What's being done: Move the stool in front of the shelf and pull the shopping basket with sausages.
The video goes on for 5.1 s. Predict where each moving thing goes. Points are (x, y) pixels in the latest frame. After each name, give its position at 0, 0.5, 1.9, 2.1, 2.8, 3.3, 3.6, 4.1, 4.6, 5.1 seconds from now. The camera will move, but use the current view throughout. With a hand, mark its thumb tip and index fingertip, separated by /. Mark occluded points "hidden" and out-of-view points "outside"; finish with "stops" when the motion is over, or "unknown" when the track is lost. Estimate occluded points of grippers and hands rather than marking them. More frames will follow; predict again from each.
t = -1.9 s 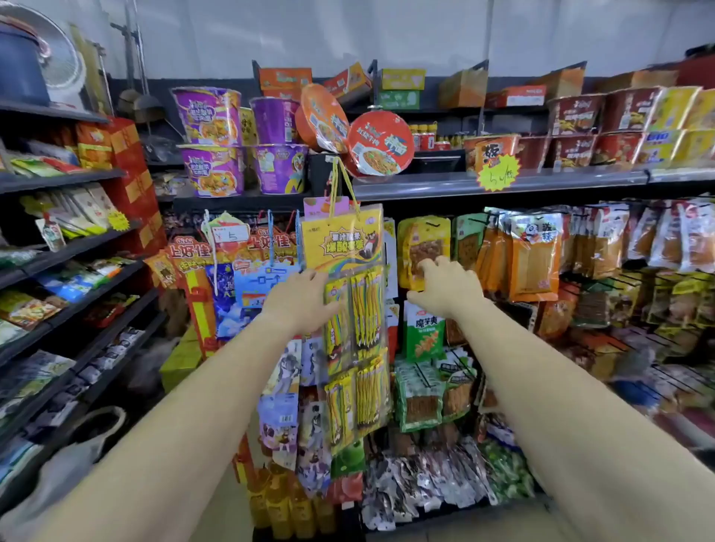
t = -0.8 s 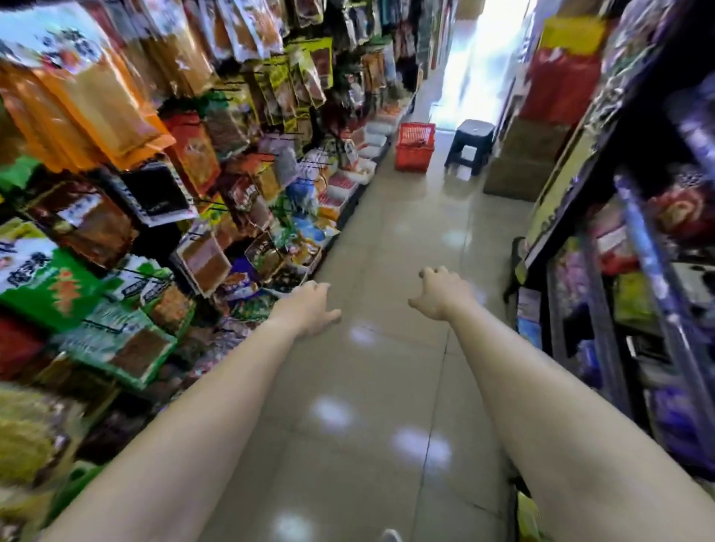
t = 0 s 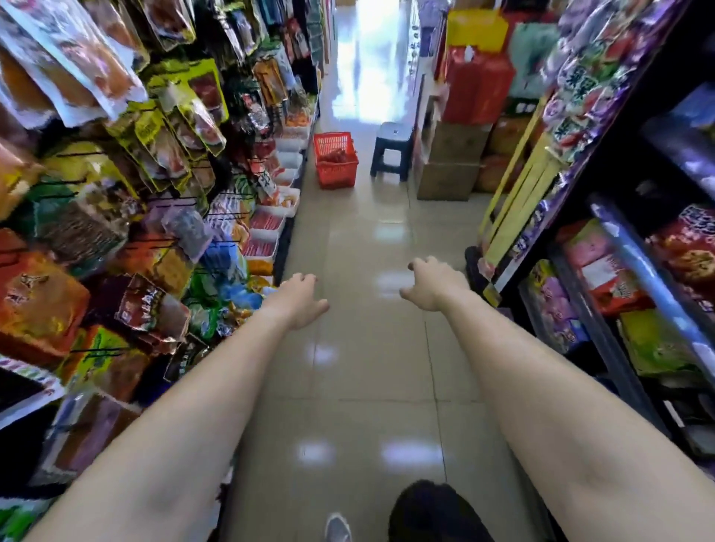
left hand: (328, 300)/(312, 279) (342, 188)/(332, 180) (362, 50)/(356, 51) (361, 46)/(355, 47) (332, 21)/(326, 24) (305, 31)/(302, 36) (306, 37)/(307, 39) (315, 99)/(313, 105) (325, 131)/(321, 136) (331, 140)/(328, 145)
right hand: (400, 289)/(413, 267) (403, 183)/(412, 177) (390, 52)/(395, 54) (389, 48)/(394, 49) (355, 14)/(358, 15) (314, 32)/(312, 39) (313, 44)/(311, 49) (315, 90)/(313, 95) (322, 121)/(319, 123) (330, 130)/(325, 134)

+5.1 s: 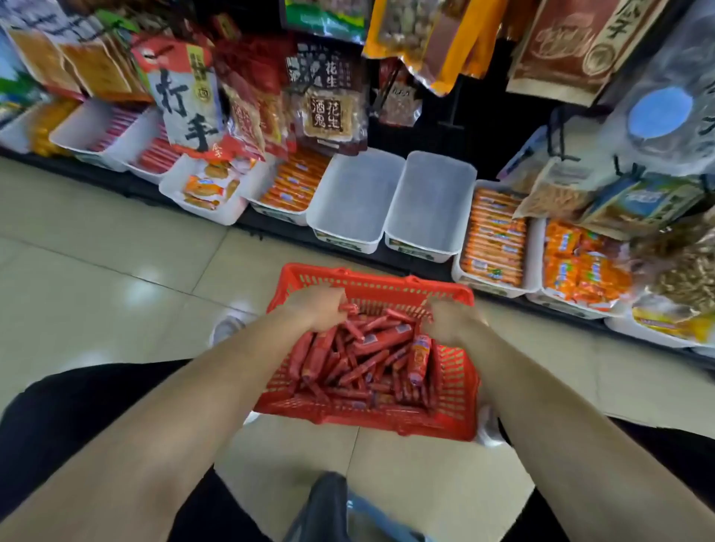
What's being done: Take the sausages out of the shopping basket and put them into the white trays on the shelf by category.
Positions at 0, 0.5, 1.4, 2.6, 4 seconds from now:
bunch of thin red sausages: hidden hidden hidden (372, 361) (390, 362)
bunch of thin red sausages: hidden hidden (362, 322) (328, 345) (343, 332)
left hand: (346, 313)/(340, 304) (335, 317)/(327, 296) (359, 328)/(355, 322) (335, 346)/(325, 338) (355, 340)/(350, 328)
right hand: (414, 322)/(425, 311) (368, 328)/(371, 317) (393, 334)/(398, 308) (367, 368)/(372, 364) (369, 367)/(374, 363)

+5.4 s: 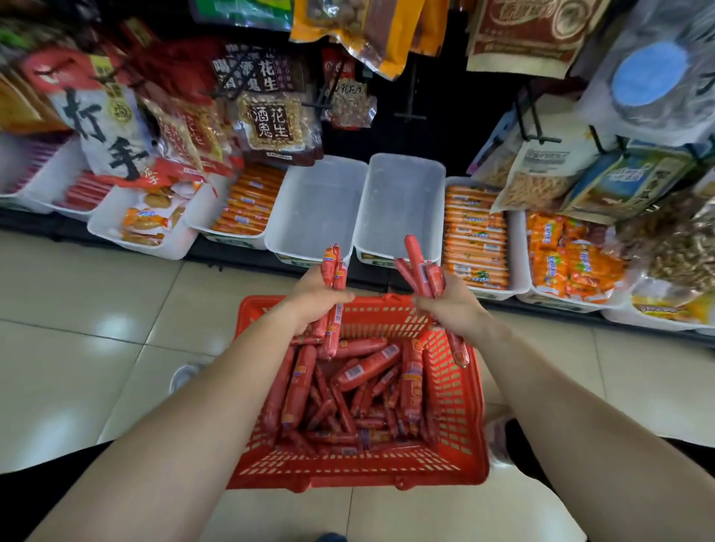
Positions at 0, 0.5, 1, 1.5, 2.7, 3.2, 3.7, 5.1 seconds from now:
bunch of thin red sausages: (431, 296) (414, 226) (391, 235) (391, 238) (388, 255) (396, 255) stops
bunch of thin red sausages: (331, 302) (322, 249) (317, 234) (322, 235) (347, 228) (410, 232) (402, 244) (396, 241)
left hand: (355, 294)/(345, 283) (340, 242)/(335, 232) (334, 225)/(326, 213) (338, 226)/(329, 214) (363, 226)/(360, 206) (409, 244)/(422, 224) (408, 255)/(409, 232) (367, 376)/(361, 352)
right hand: (413, 302)/(420, 284) (402, 235)/(408, 216) (395, 247)/(383, 226) (378, 242)/(377, 215) (393, 234)/(382, 236) (440, 252)/(442, 246) (439, 250)/(442, 245) (394, 379)/(421, 367)

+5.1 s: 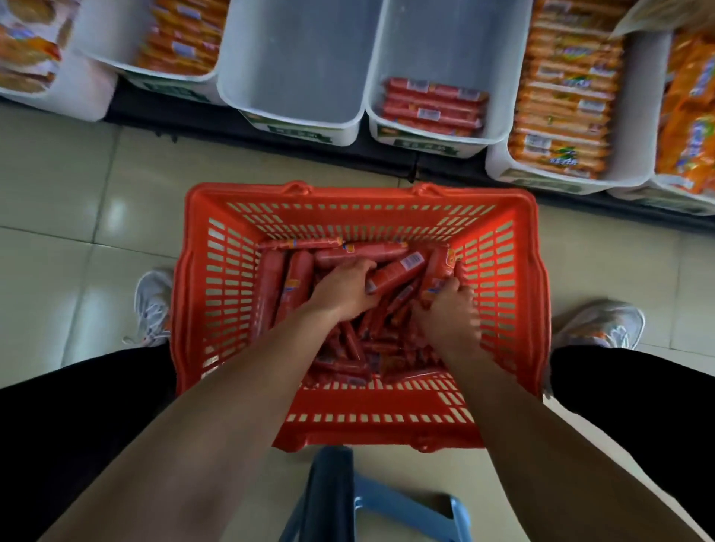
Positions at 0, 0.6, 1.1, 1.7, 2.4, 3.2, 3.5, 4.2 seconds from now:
thick red sausage: (387, 277) (352, 286) (254, 159) (300, 43) (262, 59) stops
thick red sausage: (437, 282) (413, 283) (399, 203) (406, 73) (311, 70) stops
thick red sausage: (295, 288) (295, 288) (295, 288) (295, 288) (295, 288) (301, 279) (309, 284) (302, 270)
thick red sausage: (360, 254) (360, 254) (360, 254) (360, 254) (360, 254) (360, 254) (365, 259) (387, 278)
left hand: (380, 296)/(372, 263) (353, 313)/(339, 284) (261, 212)/(233, 167) (303, 71)/(284, 45) (215, 98)/(215, 79) (304, 299)/(283, 271) (313, 308)/(299, 276) (304, 301)/(299, 272)
right hand: (415, 300)/(452, 285) (398, 316)/(425, 298) (391, 265)/(421, 211) (394, 98)/(414, 77) (307, 95)/(326, 79) (366, 275)/(379, 242) (369, 270)/(381, 245) (384, 305)/(392, 289)

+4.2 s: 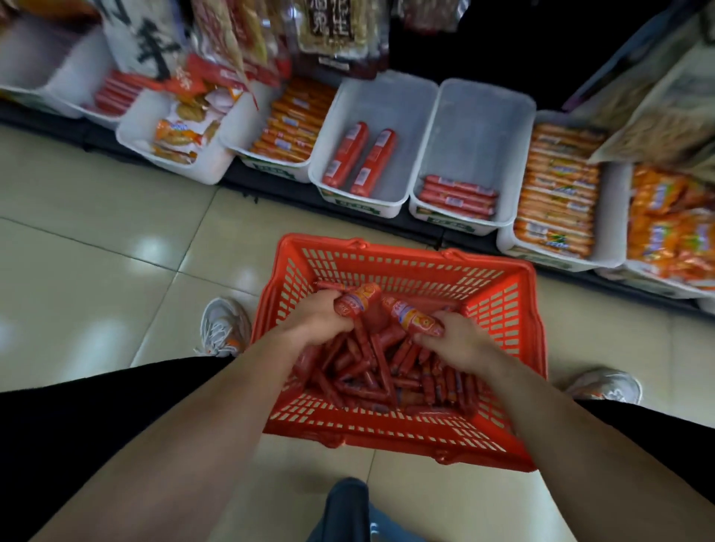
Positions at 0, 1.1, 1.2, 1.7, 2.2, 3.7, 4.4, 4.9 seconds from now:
thick red sausage: (351, 304) (346, 144) (355, 141) (352, 160) stops
thick red sausage: (416, 318) (391, 165) (397, 176) stops
left hand: (354, 325)/(350, 305) (350, 158)/(335, 132) (359, 155)/(346, 130) (339, 205)/(342, 195) (375, 348)/(369, 336) (381, 341)/(377, 329) (396, 338)/(392, 351) (400, 342)/(376, 311)
right hand: (415, 335)/(421, 326) (391, 181)/(400, 167) (401, 192)/(404, 177) (421, 224)/(421, 207) (443, 351)/(461, 335) (420, 304)/(436, 321) (405, 299)/(423, 313) (411, 323)/(416, 321)

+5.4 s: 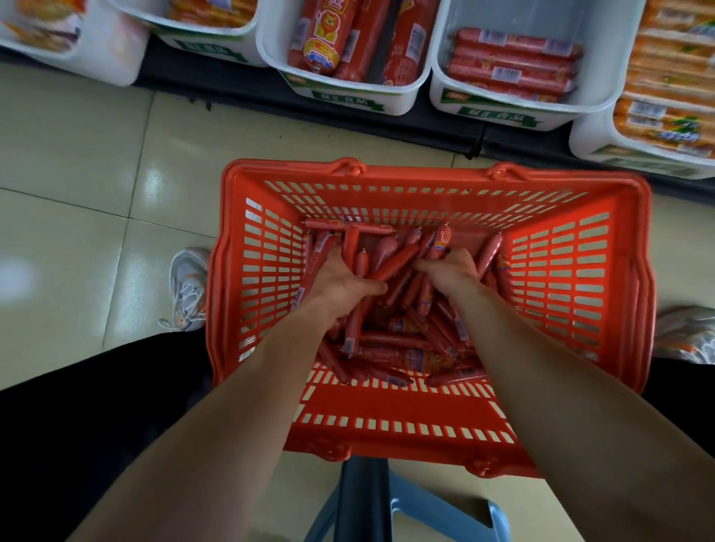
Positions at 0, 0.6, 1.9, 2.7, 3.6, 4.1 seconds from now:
bunch of thin red sausages: (360, 285) (353, 286) (338, 9) outside (521, 33) (538, 22)
bunch of thin red sausages: (431, 272) (448, 283) (510, 28) (526, 58) stops
left hand: (391, 287)/(359, 247) (386, 294)/(354, 246) (382, 6)/outside outside (541, 51)/outside (539, 33)/outside
right hand: (411, 261)/(420, 266) (432, 272)/(437, 272) (486, 48)/outside outside (596, 39)/outside (583, 39)/(575, 6)

